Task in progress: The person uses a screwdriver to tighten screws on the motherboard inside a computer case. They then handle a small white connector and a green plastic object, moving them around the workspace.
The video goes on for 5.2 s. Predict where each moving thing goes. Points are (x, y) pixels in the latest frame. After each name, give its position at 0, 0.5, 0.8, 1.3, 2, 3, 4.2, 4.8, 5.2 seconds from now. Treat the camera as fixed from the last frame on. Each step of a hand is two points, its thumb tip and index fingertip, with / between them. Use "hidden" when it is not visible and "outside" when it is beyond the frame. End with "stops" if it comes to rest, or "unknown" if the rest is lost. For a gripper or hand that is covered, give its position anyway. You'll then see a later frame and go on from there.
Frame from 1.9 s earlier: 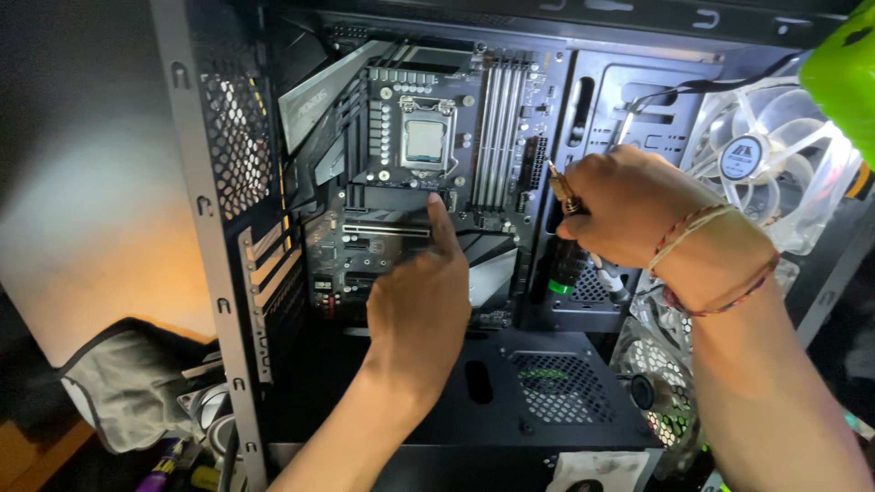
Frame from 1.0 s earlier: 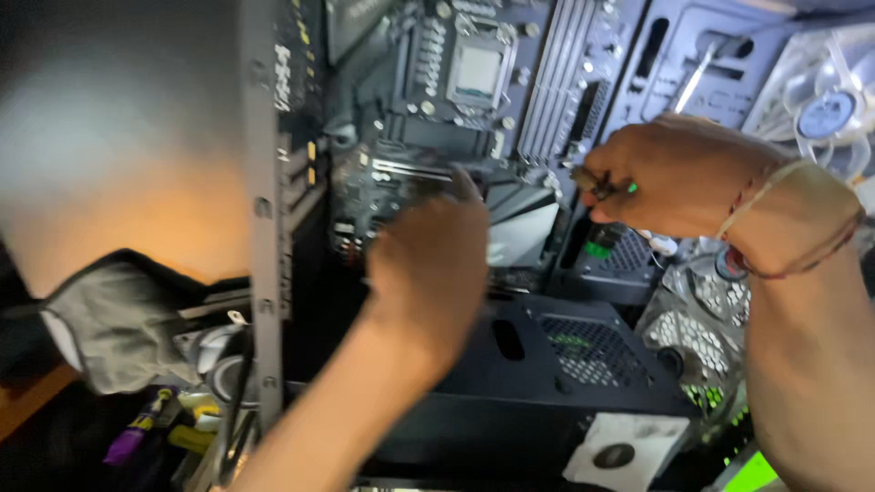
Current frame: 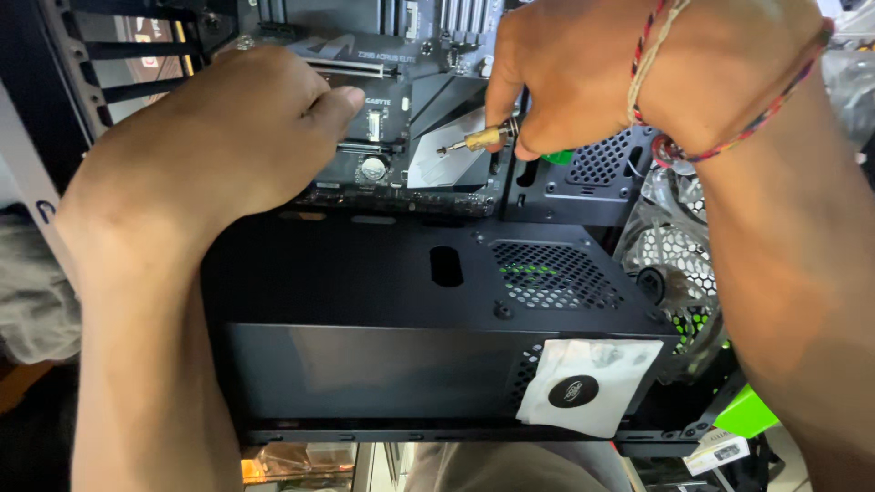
small black screwdriver with brass-coloured collar: (500, 134) (499, 138) (495, 132) (498, 115) (783, 235) outside outside outside outside
left hand: (350, 89)/(268, 156) (328, 84)/(259, 149) (313, 80)/(264, 138) (337, 79)/(260, 130) (844, 24)/(716, 201) outside outside outside outside
right hand: (528, 146)/(505, 136) (517, 145)/(506, 133) (517, 135)/(508, 139) (523, 106)/(519, 118) (851, 273)/(773, 299) outside outside outside outside

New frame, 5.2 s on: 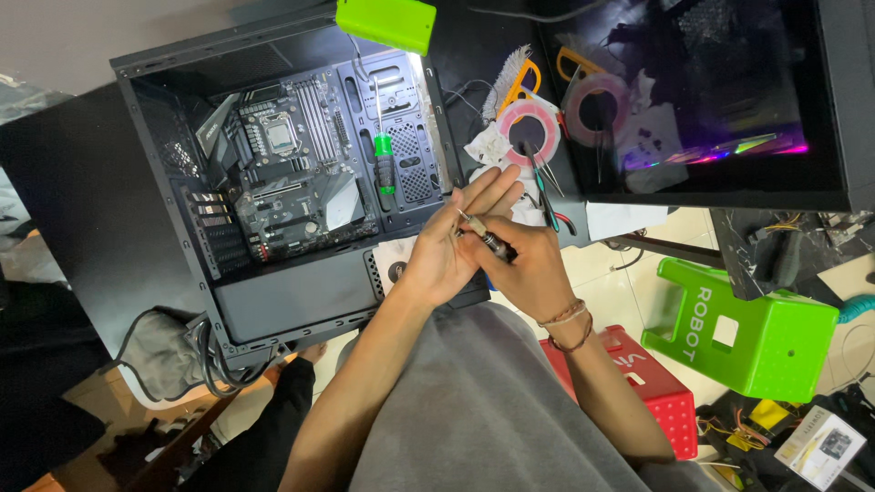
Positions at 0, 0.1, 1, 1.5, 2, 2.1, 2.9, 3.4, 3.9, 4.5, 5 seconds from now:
small black screwdriver with brass-coloured collar: (491, 241) (489, 240) (483, 231) (473, 228) (505, 222) (508, 221) (520, 225) (535, 219) (538, 231) (558, 246) (548, 246)
small metal screws: (457, 232) (456, 233) hidden hidden hidden hidden hidden hidden hidden (500, 233) hidden
left hand: (458, 188)/(500, 166) (459, 189)/(501, 166) (455, 187)/(504, 171) (446, 187)/(504, 175) (434, 183)/(450, 219) (452, 191)/(450, 233) (498, 208)/(500, 219) (504, 202)/(508, 214) (509, 204)/(511, 204) (499, 187)/(536, 186) (508, 202)/(546, 202)
right hand: (467, 236)/(465, 231) (467, 238)/(466, 235) (465, 230)/(470, 225) (456, 229)/(467, 221) (482, 220)/(483, 221) (485, 220)/(487, 222) (505, 210)/(507, 208) (528, 218)/(513, 209) (532, 227)/(517, 223) (535, 241)/(541, 243) (528, 238)/(540, 246)

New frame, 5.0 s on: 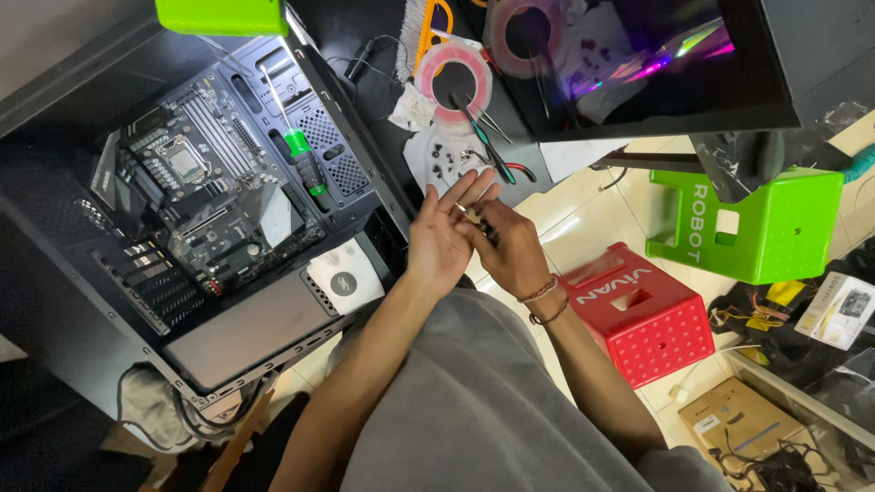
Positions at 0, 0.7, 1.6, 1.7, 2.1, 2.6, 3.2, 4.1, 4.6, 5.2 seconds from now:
small black screwdriver with brass-coloured collar: (483, 225) (498, 170) (489, 171) (491, 169) (502, 173) (492, 189) hidden hidden hidden hidden
left hand: (432, 185)/(475, 171) (435, 190)/(456, 182) (441, 183)/(458, 182) (441, 183)/(458, 182) (442, 181)/(460, 181) (447, 173)/(460, 162) (379, 208)/(420, 193) (333, 270)/(354, 279) (190, 273)/(206, 278) (207, 203)/(221, 206)
right hand: (457, 224)/(476, 227) (483, 176)/(487, 183) (476, 172)/(482, 179) (479, 172)/(484, 178) (489, 173)/(486, 175) (484, 194)/(481, 180) (447, 214)/(449, 203) (388, 246)/(386, 242) (277, 229)/(259, 217) (279, 177)/(286, 147)

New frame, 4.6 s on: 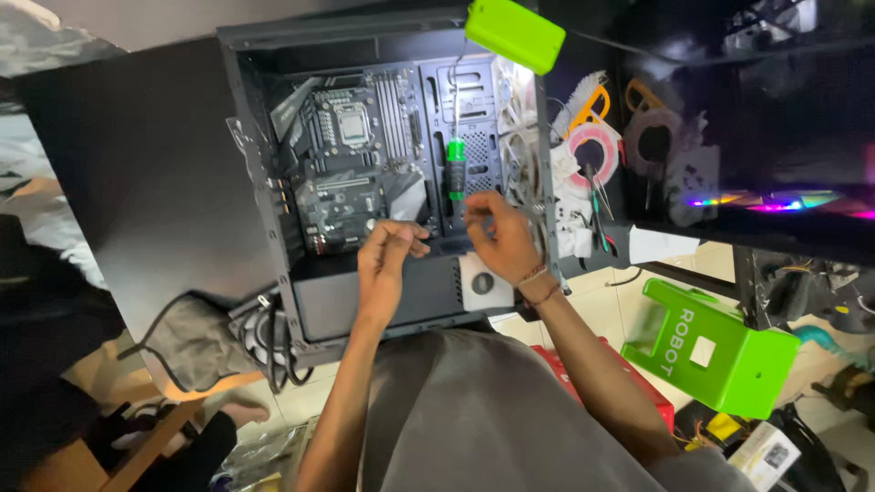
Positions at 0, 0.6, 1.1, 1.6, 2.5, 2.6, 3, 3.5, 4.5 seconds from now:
long screwdriver with green and black handle: (455, 152) (459, 153) (455, 204) (512, 245) (497, 262) (479, 276) (395, 296) (213, 262) (226, 239)
white packet with round black logo: (484, 282) (484, 282) (484, 282) (495, 278) (446, 248) (431, 259) (368, 289) (237, 272) (187, 239)
left hand: (407, 230)/(414, 238) (413, 176)/(418, 182) (444, 184)/(443, 143) (515, 294)/(498, 212) (454, 265)/(433, 236) (438, 278)/(409, 249) (353, 317)/(314, 308) (195, 292)/(165, 289) (141, 256)/(160, 270)
right hand: (474, 220)/(468, 205) (445, 177)/(465, 155) (471, 237)/(470, 201) (547, 277)/(527, 240) (510, 288)/(498, 268) (488, 302)/(472, 286) (393, 320)/(376, 318) (180, 289)/(180, 283) (187, 257)/(224, 224)

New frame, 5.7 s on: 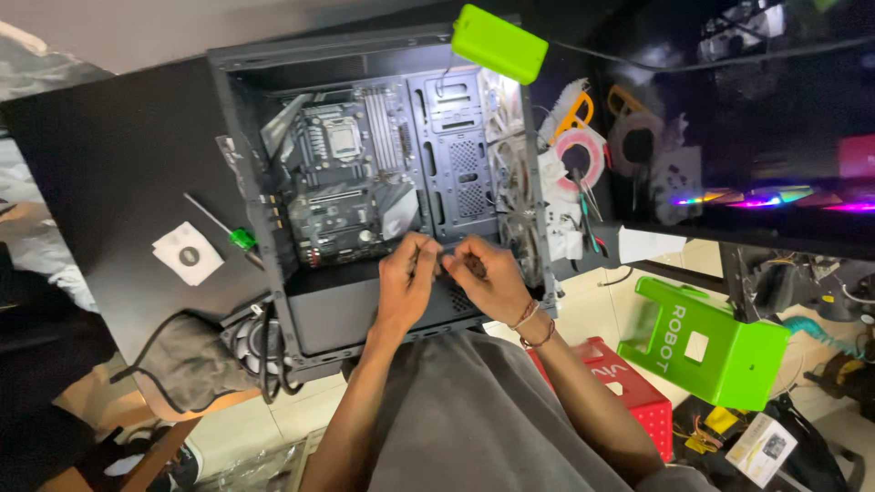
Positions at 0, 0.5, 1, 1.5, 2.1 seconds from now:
green plastic work light: (499, 44) (499, 44) (490, 47) (467, 194) (438, 255)
left hand: (428, 243)/(438, 253) (452, 137)/(456, 142) (464, 48)/(456, 49) (450, 203)/(427, 163) (445, 246)/(417, 206)
right hand: (451, 255)/(456, 267) (498, 152)/(502, 141) (482, 42)/outside (466, 209)/(469, 177) (434, 286)/(460, 225)

